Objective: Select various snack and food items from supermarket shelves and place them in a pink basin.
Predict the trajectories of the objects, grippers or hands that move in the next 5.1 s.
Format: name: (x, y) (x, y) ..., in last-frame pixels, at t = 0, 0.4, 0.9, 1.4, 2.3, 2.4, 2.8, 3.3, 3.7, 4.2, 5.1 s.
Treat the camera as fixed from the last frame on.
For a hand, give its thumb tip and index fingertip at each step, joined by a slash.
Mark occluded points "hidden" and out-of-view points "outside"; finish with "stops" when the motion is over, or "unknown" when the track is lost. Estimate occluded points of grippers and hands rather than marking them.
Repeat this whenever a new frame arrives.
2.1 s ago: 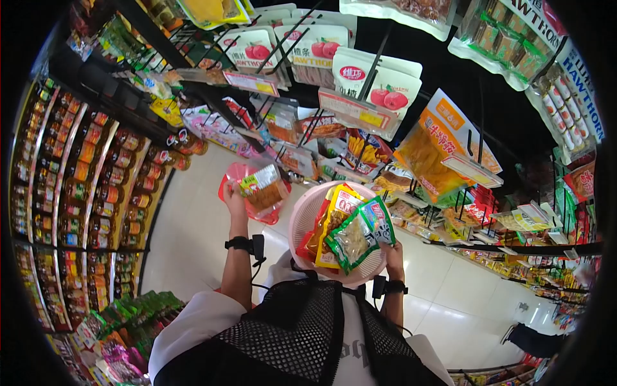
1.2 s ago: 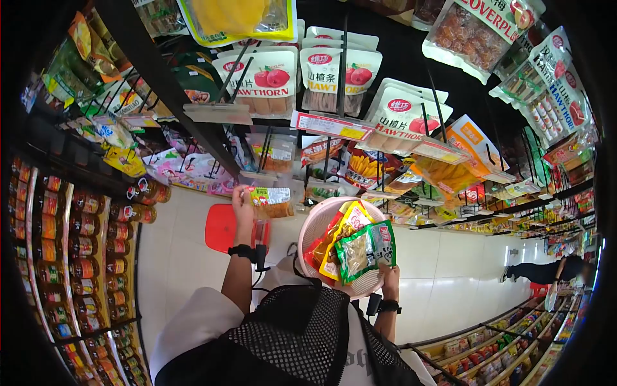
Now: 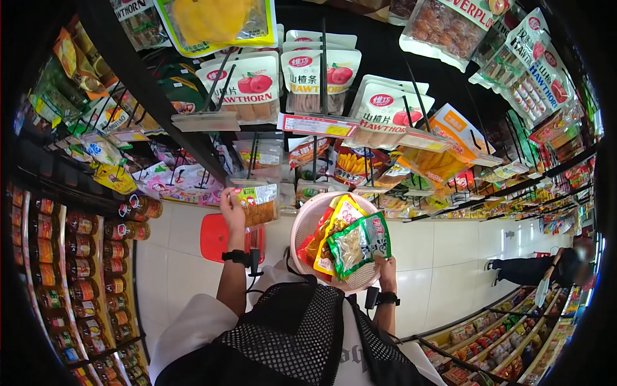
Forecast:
pink plastic basin: (337, 242) (340, 242) (345, 244) (346, 243) (359, 243) (358, 242) (357, 242) (365, 252) (390, 251) (427, 259) (450, 239)
clear snack packet with yellow-green label: (257, 203) (263, 201) (268, 209) (266, 205) (306, 192) (306, 192) (306, 192) hidden hidden hidden hidden
red-edged orange snack packet: (315, 237) (316, 238) (321, 239) (322, 240) (336, 236) (336, 236) (335, 236) (345, 244) (384, 242) (438, 241) (491, 194)
yellow dried tofu packet: (335, 232) (340, 233) (344, 234) (345, 233) (358, 232) (357, 232) (354, 233) (362, 248) (384, 247) (422, 252) (445, 236)
green snack packet with clear window: (359, 244) (360, 245) (365, 247) (366, 246) (377, 246) (378, 245) (376, 243) (383, 257) (403, 252) (437, 256) (461, 238)
left hand: (234, 192)/(234, 190) (236, 190)/(236, 187) (235, 195)/(235, 192) (235, 192)/(236, 190) (261, 181)/(258, 179) (284, 200)/(284, 202) (346, 220)/(343, 211) (351, 237)/(351, 235) (375, 236)/(371, 231) (419, 241)/(413, 237) (472, 193)/(470, 191)
right hand: (376, 257)/(375, 252) (378, 256)/(378, 250) (382, 260)/(381, 255) (383, 258)/(383, 254) (394, 260)/(394, 255) (395, 258)/(395, 253) (394, 255)/(393, 249) (398, 271)/(397, 264) (417, 265)/(417, 259) (450, 268)/(449, 261) (471, 252)/(469, 248)

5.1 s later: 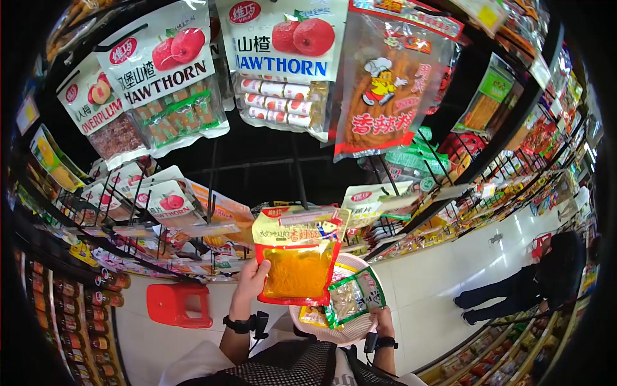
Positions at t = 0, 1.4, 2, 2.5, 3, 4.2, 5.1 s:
pink plastic basin: (335, 299) (353, 286) (353, 286) (360, 286) (365, 287) (385, 311) (438, 307)
red-edged orange snack packet: (298, 257) (320, 257) (303, 212) (290, 175) (293, 174) (293, 174) hidden
yellow dried tofu packet: (326, 297) (345, 284) (346, 284) (352, 281) (359, 285) (377, 308) (433, 308)
green snack packet with clear window: (354, 296) (367, 281) (369, 281) (376, 280) (374, 282) (397, 303) (444, 297)
left hand: (267, 260)/(273, 257) (281, 268)/(279, 255) (274, 220)/(273, 212) (288, 210)/(271, 198) (335, 279)/(328, 268) (355, 293)/(352, 297) (413, 305)/(410, 305)
right hand: (372, 311)/(370, 305) (390, 287)/(388, 283) (391, 289)/(388, 283) (397, 291)/(395, 288) (396, 291)/(393, 284) (420, 306)/(417, 301) (459, 292)/(455, 286)

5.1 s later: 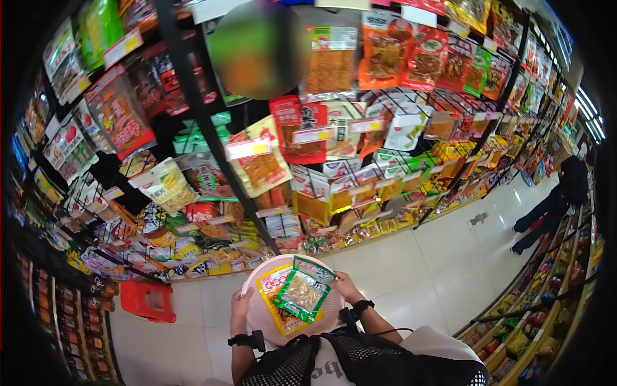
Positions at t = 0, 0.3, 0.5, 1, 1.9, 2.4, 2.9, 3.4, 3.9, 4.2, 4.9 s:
pink plastic basin: (292, 299) (310, 300) (316, 301) (347, 278) (372, 244) (367, 247) (387, 244) (424, 239) (452, 230) (460, 226) (480, 202)
yellow dried tofu packet: (282, 299) (301, 298) (308, 300) (341, 277) (365, 244) (361, 248) (381, 243) (420, 239) (449, 229) (457, 225) (476, 201)
green snack packet with clear window: (305, 289) (322, 289) (329, 291) (360, 271) (382, 240) (377, 240) (394, 235) (430, 229) (455, 226) (465, 222) (482, 202)
left hand: (251, 289)/(253, 290) (267, 289)/(269, 289) (277, 289)/(279, 289) (312, 260)/(312, 260) (341, 228)/(340, 232) (334, 237)/(335, 241) (352, 235)/(352, 236) (395, 231)/(392, 231) (433, 216)/(430, 217) (443, 210)/(439, 213) (467, 185)/(463, 188)
right hand: (330, 285)/(324, 278) (347, 285)/(343, 280) (353, 287)/(351, 282) (384, 271)/(382, 266) (406, 239)/(402, 233) (401, 233)/(396, 230) (414, 231)/(411, 228) (444, 225)/(442, 223) (469, 227)/(468, 225) (478, 226)/(476, 222) (494, 205)/(493, 202)

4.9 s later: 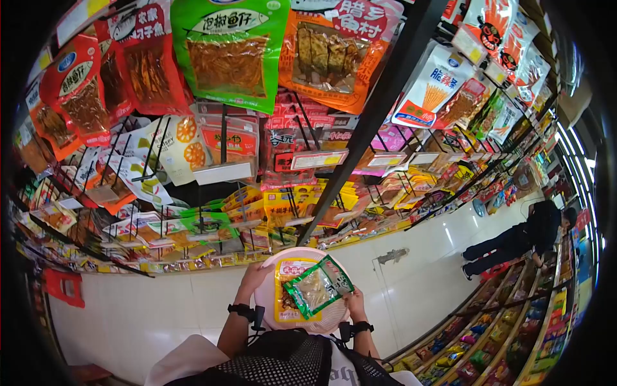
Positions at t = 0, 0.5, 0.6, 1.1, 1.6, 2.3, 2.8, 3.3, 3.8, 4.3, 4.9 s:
pink plastic basin: (302, 292) (314, 291) (315, 290) (328, 280) (375, 268) (402, 260) (410, 251) (416, 248) (424, 254) (444, 235) (450, 228)
yellow dried tofu packet: (295, 289) (307, 287) (307, 287) (320, 281) (370, 268) (396, 261) (406, 251) (412, 246) (420, 253) (442, 235) (443, 231)
green snack packet with clear window: (319, 287) (330, 284) (329, 284) (336, 271) (379, 258) (402, 252) (410, 243) (417, 242) (426, 248) (446, 229) (452, 221)
left hand: (273, 266)/(272, 265) (287, 263)/(286, 265) (287, 263)/(285, 265) (293, 265)/(294, 265) (345, 260)/(345, 261) (379, 253)/(378, 254) (389, 240)/(387, 241) (397, 231)/(395, 232) (407, 239)/(405, 241) (429, 225)/(426, 227) (440, 221)/(430, 220)
right hand: (345, 296)/(344, 292) (355, 293)/(354, 288) (355, 291)/(353, 286) (363, 271)/(360, 267) (398, 253)/(396, 251) (417, 247)/(414, 244) (425, 243)/(422, 238) (432, 243)/(430, 239) (441, 248)/(438, 245) (456, 229)/(453, 225) (460, 221)/(456, 217)

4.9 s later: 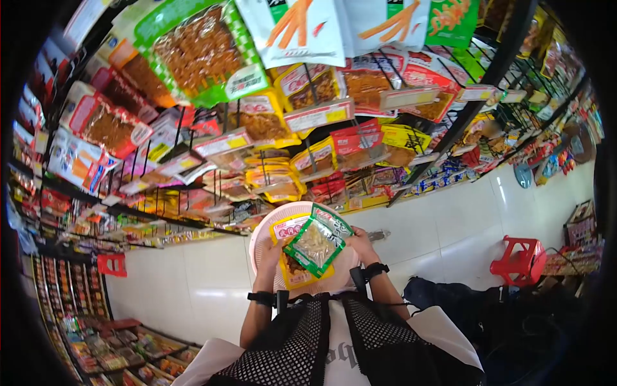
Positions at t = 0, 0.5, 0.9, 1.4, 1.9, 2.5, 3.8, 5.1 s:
pink plastic basin: (303, 252) (329, 233) (332, 236) (335, 238) (352, 235) (371, 214) (364, 210) (371, 203)
yellow dried tofu packet: (297, 252) (324, 230) (298, 202) (318, 161) (320, 159) (326, 157) (327, 171) (314, 104)
green snack packet with clear window: (318, 240) (351, 223) (347, 227) (348, 231) (368, 227) (384, 200) (379, 197) (386, 196)
left hand: (281, 238)/(272, 232) (308, 219)/(308, 215) (271, 205)/(272, 204) (273, 141)/(277, 146) (279, 132)/(275, 125) (304, 143)/(311, 129) (299, 149)/(302, 137) (318, 143)/(311, 131)
right hand: (344, 241)/(341, 232) (376, 240)/(373, 229) (377, 245)/(373, 233) (378, 245)/(375, 236) (395, 246)/(394, 237) (411, 211)/(408, 203) (405, 208)/(401, 200) (414, 213)/(410, 204)

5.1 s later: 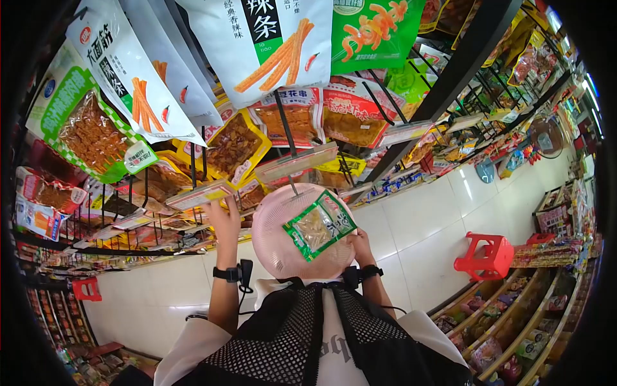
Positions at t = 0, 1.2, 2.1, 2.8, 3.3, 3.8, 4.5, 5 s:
pink plastic basin: (304, 234) (302, 250) (343, 260) (396, 263) (416, 245) (448, 224) (457, 216) (472, 202)
green snack packet with clear window: (319, 225) (318, 243) (354, 247) (407, 250) (424, 234) (450, 215) (459, 205) (474, 191)
left hand: (227, 195)/(220, 183) (257, 236)/(254, 227) (303, 236)/(296, 231) (363, 245)/(356, 243) (389, 223)/(379, 222) (429, 202)/(419, 204) (436, 198)/(427, 203) (485, 179)/(484, 166)
right hand: (349, 241)/(345, 232) (346, 259)/(343, 253) (384, 249)/(381, 241) (431, 254)/(425, 234) (445, 239)/(441, 222) (471, 223)/(466, 208) (479, 209)/(471, 196) (487, 190)/(479, 177)

